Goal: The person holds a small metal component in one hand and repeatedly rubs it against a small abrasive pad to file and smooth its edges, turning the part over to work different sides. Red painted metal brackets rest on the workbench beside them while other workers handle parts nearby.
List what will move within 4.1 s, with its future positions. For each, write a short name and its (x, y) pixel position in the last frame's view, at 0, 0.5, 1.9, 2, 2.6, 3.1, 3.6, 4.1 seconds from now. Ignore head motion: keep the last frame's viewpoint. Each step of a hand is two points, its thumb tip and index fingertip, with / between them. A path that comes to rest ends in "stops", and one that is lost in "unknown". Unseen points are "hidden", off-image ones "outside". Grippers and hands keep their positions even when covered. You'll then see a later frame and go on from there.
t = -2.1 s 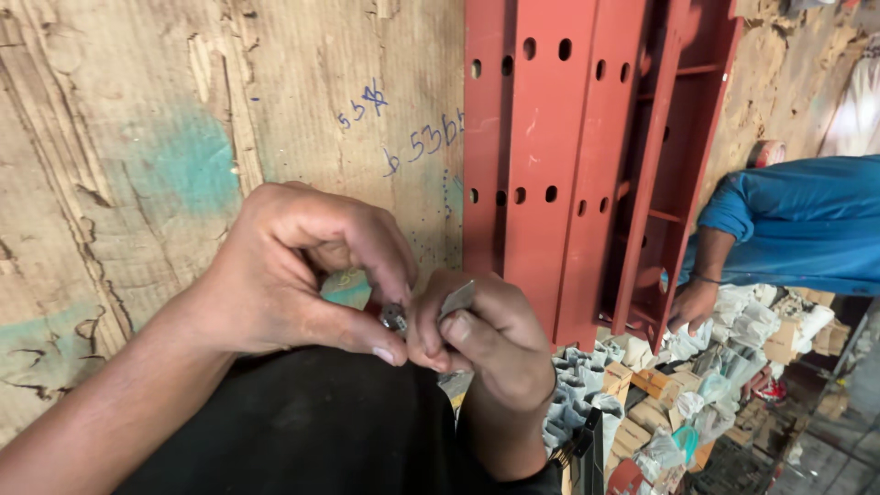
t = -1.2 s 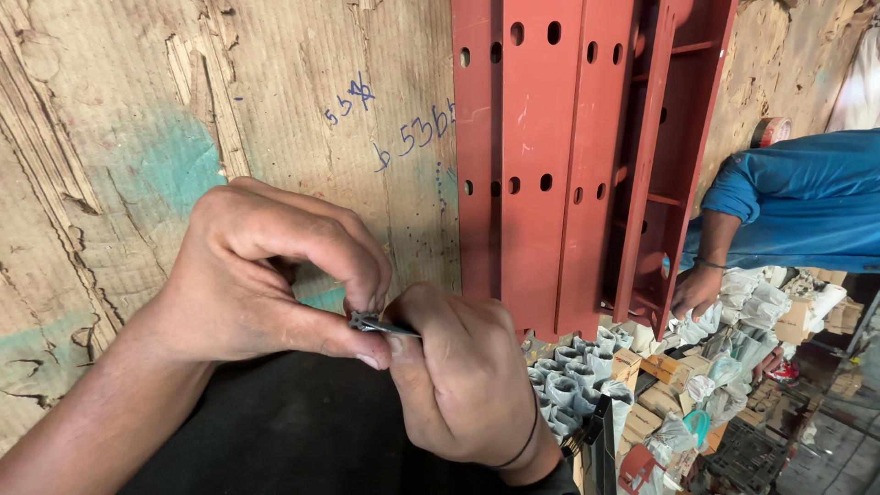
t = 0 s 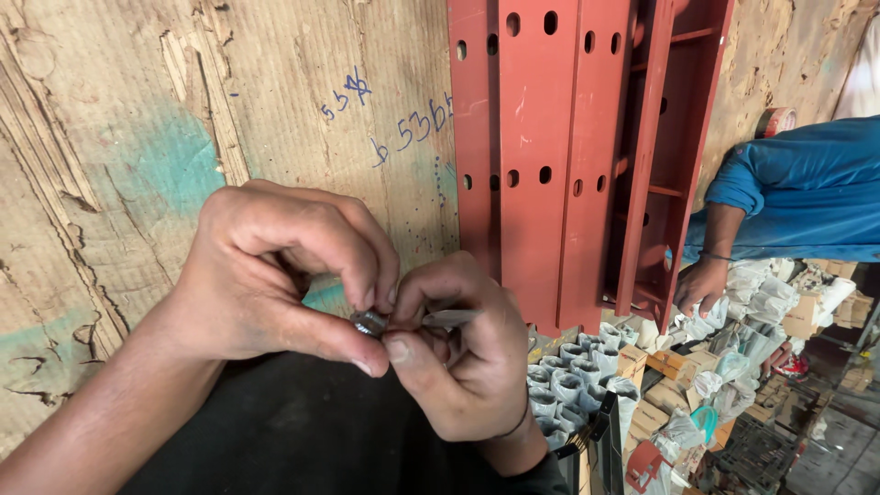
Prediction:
small ridged metal component: (369, 323) (246, 117) (331, 260) (334, 267) (352, 276) (354, 271) (372, 307) (370, 330)
small flat gray-green abrasive pad: (447, 319) (344, 295) (443, 323) (430, 315) (385, 284) (390, 279) (403, 299) (426, 336)
left hand: (369, 363)/(353, 304) (239, 132)/(244, 145) (315, 284)/(313, 236) (317, 293)/(318, 238) (350, 304)/(344, 264) (350, 302)/(341, 276) (370, 329)/(364, 301) (356, 362)/(364, 322)
right hand: (392, 335)/(406, 305) (349, 299)/(348, 281) (426, 328)/(418, 315) (415, 317)/(413, 310) (382, 285)/(383, 275) (377, 280)/(386, 272) (401, 324)/(396, 328) (413, 341)/(408, 345)

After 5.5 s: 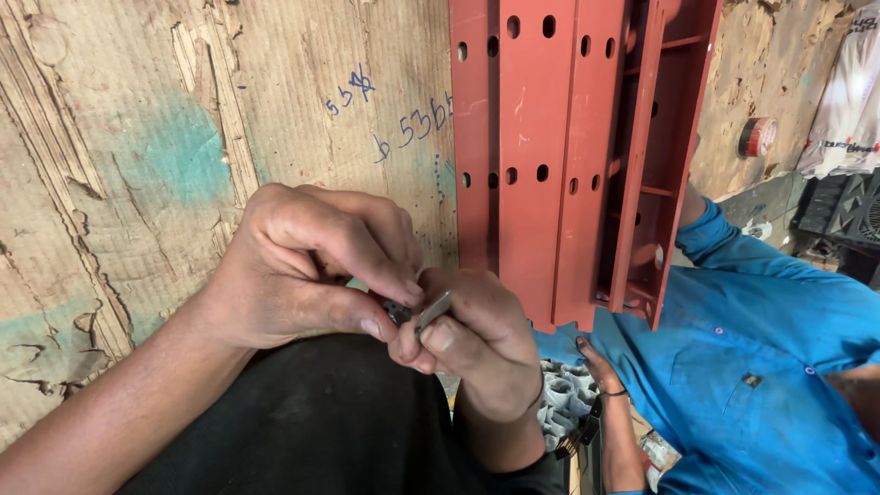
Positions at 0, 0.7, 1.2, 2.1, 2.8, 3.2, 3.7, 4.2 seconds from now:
small ridged metal component: (397, 312) (399, 290) (382, 269) (387, 281) (394, 272) (402, 308) (400, 295) (401, 282)
small flat gray-green abrasive pad: (433, 311) (430, 292) (401, 276) (416, 289) (418, 288) (429, 319) (432, 300) (426, 293)
left hand: (380, 336)/(390, 300) (393, 317)/(397, 279) (371, 288)/(378, 263) (380, 304)/(383, 263) (393, 295)/(386, 268) (393, 334)/(394, 300) (397, 322)/(394, 283) (398, 302)/(389, 272)
right hand: (435, 322)/(414, 347) (419, 301)/(413, 293) (405, 298)/(392, 315) (414, 283)/(413, 274) (410, 285)/(409, 271) (439, 326)/(414, 347) (417, 298)/(420, 295) (416, 284)/(419, 269)

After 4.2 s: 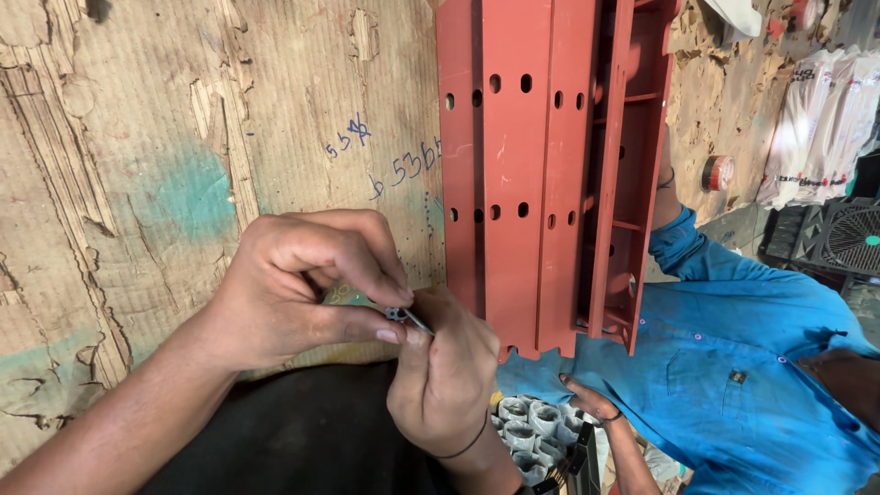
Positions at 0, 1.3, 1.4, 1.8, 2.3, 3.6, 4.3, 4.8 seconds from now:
small ridged metal component: (395, 313) (384, 296) (388, 300) (385, 304) (365, 338) (383, 341) (359, 340) (383, 336)
small flat gray-green abrasive pad: (418, 323) (414, 319) (412, 317) (409, 316) (416, 343) (438, 354) (427, 372) (427, 360)
left hand: (392, 332)/(384, 304) (374, 312)/(385, 285) (379, 316)/(388, 287) (384, 327)/(385, 298) (347, 358)/(356, 326) (364, 364)/(380, 325) (325, 357)/(347, 327) (363, 369)/(381, 314)
right hand: (409, 315)/(411, 301) (404, 317)/(399, 309) (401, 315)/(400, 303) (398, 318)/(396, 311) (412, 356)/(389, 373) (428, 361)/(407, 371) (413, 365)/(400, 365) (411, 356)/(408, 354)

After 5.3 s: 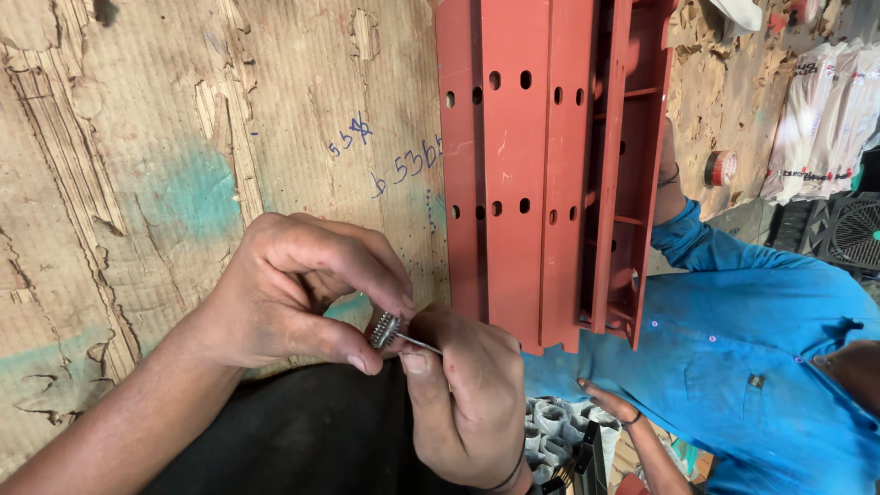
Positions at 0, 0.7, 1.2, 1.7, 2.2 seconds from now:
left hand: (368, 368)/(390, 307) (369, 367)/(392, 310) (383, 353)/(386, 308) (379, 359)/(389, 309) (369, 370)/(391, 317)
right hand: (407, 343)/(406, 339) (404, 344)/(405, 341) (405, 329)/(408, 319) (423, 325)/(425, 307) (411, 342)/(413, 330)

